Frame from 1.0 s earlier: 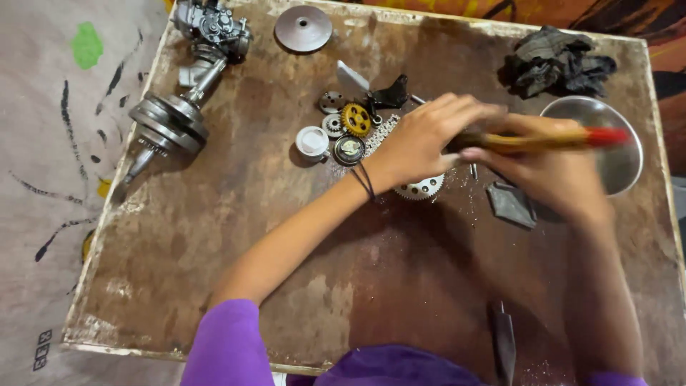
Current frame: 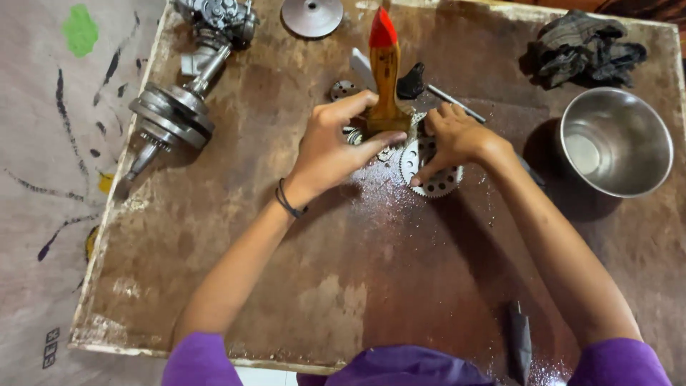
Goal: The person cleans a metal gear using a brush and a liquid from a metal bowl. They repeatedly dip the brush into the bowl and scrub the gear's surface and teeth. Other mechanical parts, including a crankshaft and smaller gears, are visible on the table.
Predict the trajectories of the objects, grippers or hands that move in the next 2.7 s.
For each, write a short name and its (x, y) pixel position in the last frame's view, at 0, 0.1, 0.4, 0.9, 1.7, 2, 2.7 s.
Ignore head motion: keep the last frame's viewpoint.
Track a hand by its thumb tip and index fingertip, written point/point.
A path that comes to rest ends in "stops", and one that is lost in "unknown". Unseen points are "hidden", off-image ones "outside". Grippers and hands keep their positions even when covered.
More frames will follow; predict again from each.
wooden paintbrush with red tip: (385, 79) (381, 78) (383, 81) (420, 73) (503, 151) (491, 159) (476, 133)
large silver gear with holes: (431, 167) (432, 170) (440, 174) (451, 159) (456, 158) stops
left hand: (400, 137)/(385, 108) (400, 138)/(384, 111) (402, 138)/(387, 109) (437, 135)/(422, 109) (455, 188)/(456, 142) (425, 204)/(426, 187) (447, 300)/(450, 250)
right hand: (420, 187)/(434, 131) (421, 187)/(436, 133) (431, 183)/(448, 135) (458, 180)/(460, 175) (492, 161)/(499, 144) (481, 171)/(486, 151) (471, 139)/(482, 121)

